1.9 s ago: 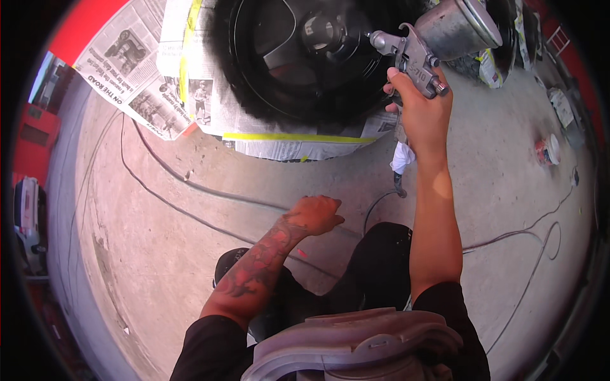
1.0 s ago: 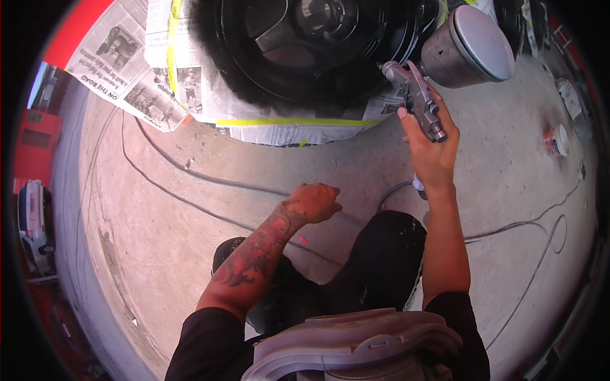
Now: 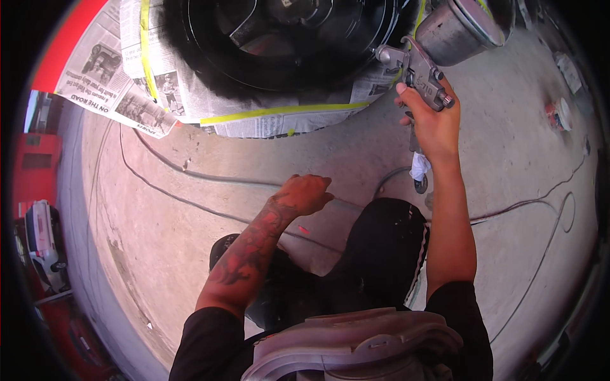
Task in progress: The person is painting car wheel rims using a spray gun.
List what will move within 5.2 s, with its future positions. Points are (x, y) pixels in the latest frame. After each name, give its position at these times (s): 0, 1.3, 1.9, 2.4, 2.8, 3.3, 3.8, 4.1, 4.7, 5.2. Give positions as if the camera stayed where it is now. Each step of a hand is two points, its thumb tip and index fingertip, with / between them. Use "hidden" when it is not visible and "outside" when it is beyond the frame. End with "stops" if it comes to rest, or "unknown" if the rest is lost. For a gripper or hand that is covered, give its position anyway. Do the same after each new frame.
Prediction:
metal spray gun with paint cup and air hose: (422, 65) (340, 15) (328, 46) (385, 62) (392, 35) (399, 2) outside (200, 3) (197, 32) (233, 56)
left hand: (330, 198)/(327, 183) (294, 185)/(291, 174) (264, 187)/(262, 178) (336, 233)/(346, 208) (411, 264)/(419, 241) (439, 239)/(444, 221) (301, 130)/(326, 130) (243, 134)/(269, 131) (213, 173)/(220, 155) (211, 184)/(217, 170)
right hand: (400, 84)/(407, 69) (313, 38)/(325, 25) (301, 61)/(321, 49) (363, 78)/(376, 59) (386, 51)/(386, 29) (388, 21)/outside (240, 39)/(261, 5) (185, 42)/(210, 19) (186, 66)/(204, 35) (211, 81)/(230, 66)

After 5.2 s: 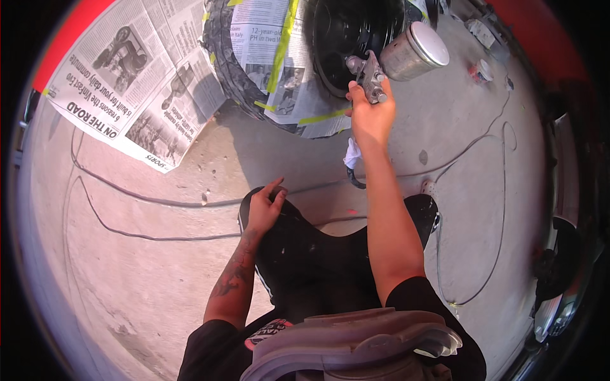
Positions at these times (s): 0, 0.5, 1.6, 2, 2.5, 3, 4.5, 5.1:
metal spray gun with paint cup and air hose: (377, 70) (375, 63) (368, 104) (375, 104) (367, 89) (387, 106) (415, 91) (405, 85)
left hand: (285, 193)/(282, 179) (278, 198)/(275, 187) (294, 213)/(289, 200) (291, 210)/(287, 198) (289, 209)/(284, 198) (293, 228)/(288, 214) (333, 258)/(318, 248) (432, 217)/(414, 197)
right hand: (350, 84)/(360, 76) (356, 71)/(368, 57) (352, 115)/(364, 101) (354, 112)/(361, 109) (356, 101)/(362, 89) (375, 116)/(381, 101) (412, 99)/(407, 89) (402, 91)/(403, 80)

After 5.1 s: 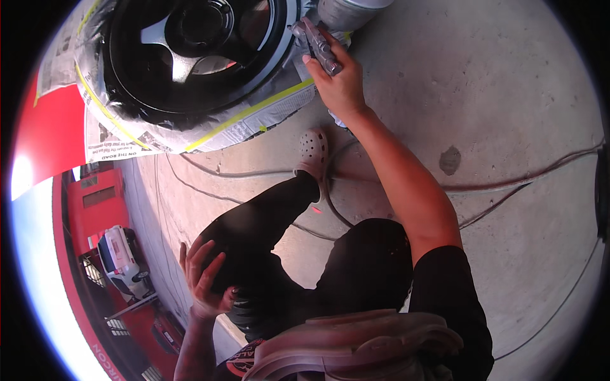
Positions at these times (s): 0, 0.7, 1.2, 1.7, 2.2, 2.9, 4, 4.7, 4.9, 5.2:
metal spray gun with paint cup and air hose: (322, 40) (321, 14) (328, 22) outside outside outside outside (109, 0) outside outside
left hand: (235, 283)/(217, 252) (230, 271)/(216, 229) (238, 265)/(221, 225) (247, 263)/(232, 218) (267, 267)/(250, 213) (256, 257)/(243, 213) (288, 277)/(270, 220) (450, 201)/(447, 146) (450, 184)/(446, 161) (467, 200)/(469, 188)
right hand: (309, 56)/(317, 31) (314, 34)/(316, 26) (317, 38)/(321, 13) outside outside outside (103, 3)/(109, 3) (102, 8)/outside unknown

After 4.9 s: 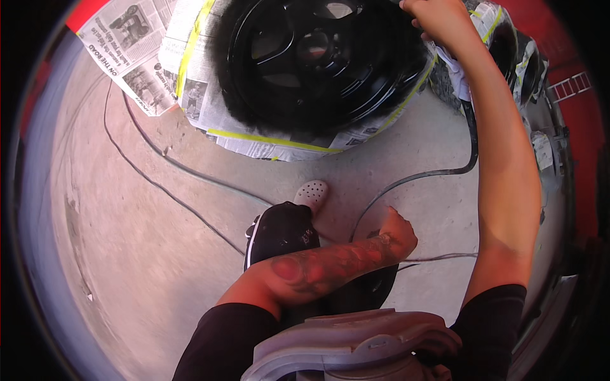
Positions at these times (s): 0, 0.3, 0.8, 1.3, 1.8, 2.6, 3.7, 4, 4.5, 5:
metal spray gun with paint cup and air hose: (410, 5) (406, 16) (435, 38) (337, 123) (368, 112) (450, 209) (444, 237) (426, 228) (388, 184) (342, 132)
left hand: (399, 250)/(399, 239) (405, 259)/(405, 254) (400, 260)/(399, 256) (322, 323)/(320, 317) (417, 327)/(430, 312) (458, 264)/(457, 257) (418, 326)/(423, 316) (428, 337)/(433, 329) (439, 330)/(449, 327) (445, 319)/(457, 315)
right hand: (404, 6)/(410, 4) (402, 13)/(406, 14) (418, 46)/(418, 41) (328, 141)/(341, 121) (349, 126)/(368, 107) (412, 209)/(414, 202) (429, 241)/(433, 233) (413, 233)/(421, 221) (366, 196)/(382, 173) (329, 153)/(338, 126)

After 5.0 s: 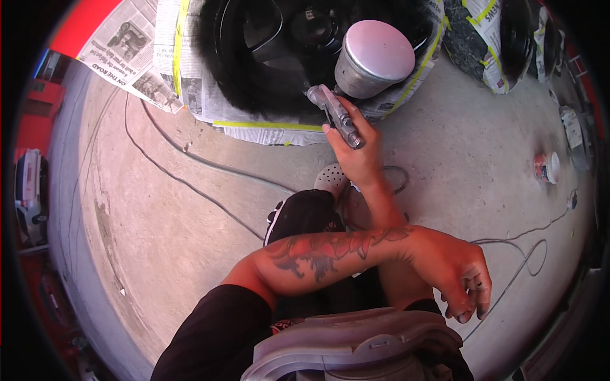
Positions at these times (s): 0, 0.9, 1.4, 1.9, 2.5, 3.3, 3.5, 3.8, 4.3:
metal spray gun with paint cup and air hose: (339, 107) (420, 179) (411, 175) (424, 173) (525, 228) hidden hidden hidden hidden
left hand: (458, 323)/(474, 317) (448, 324)/(463, 313) (448, 324)/(463, 314) (451, 324)/(467, 313) (333, 199)/(332, 178) (377, 357)/(377, 317) (404, 323)/(387, 299) (458, 290)/(423, 289) (496, 253)/(472, 268)
right hand: (328, 131)/(334, 100) (402, 187)/(417, 169) (386, 187)/(402, 164) (401, 179)/(418, 162) (509, 230)/(511, 218) unknown

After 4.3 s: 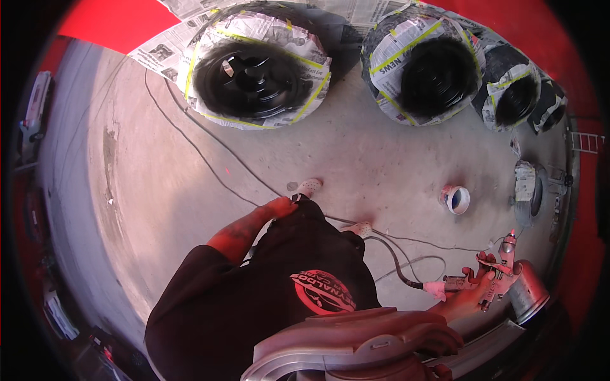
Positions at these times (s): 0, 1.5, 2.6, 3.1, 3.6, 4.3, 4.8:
metal spray gun with paint cup and air hose: (505, 274) (508, 148) (453, 112) (451, 110) (436, 99) (461, 102) (487, 108)
left hand: (297, 209)/(289, 213) (396, 227)/(387, 224) (400, 144)/(397, 139) (387, 140)/(384, 137) stops
right hand: (492, 271)/(492, 263) (499, 151)/(500, 144) (443, 109)/(449, 107) (443, 105)/(448, 106) (429, 104)/(437, 97) (451, 104)/(458, 99) (477, 106)/(479, 105)

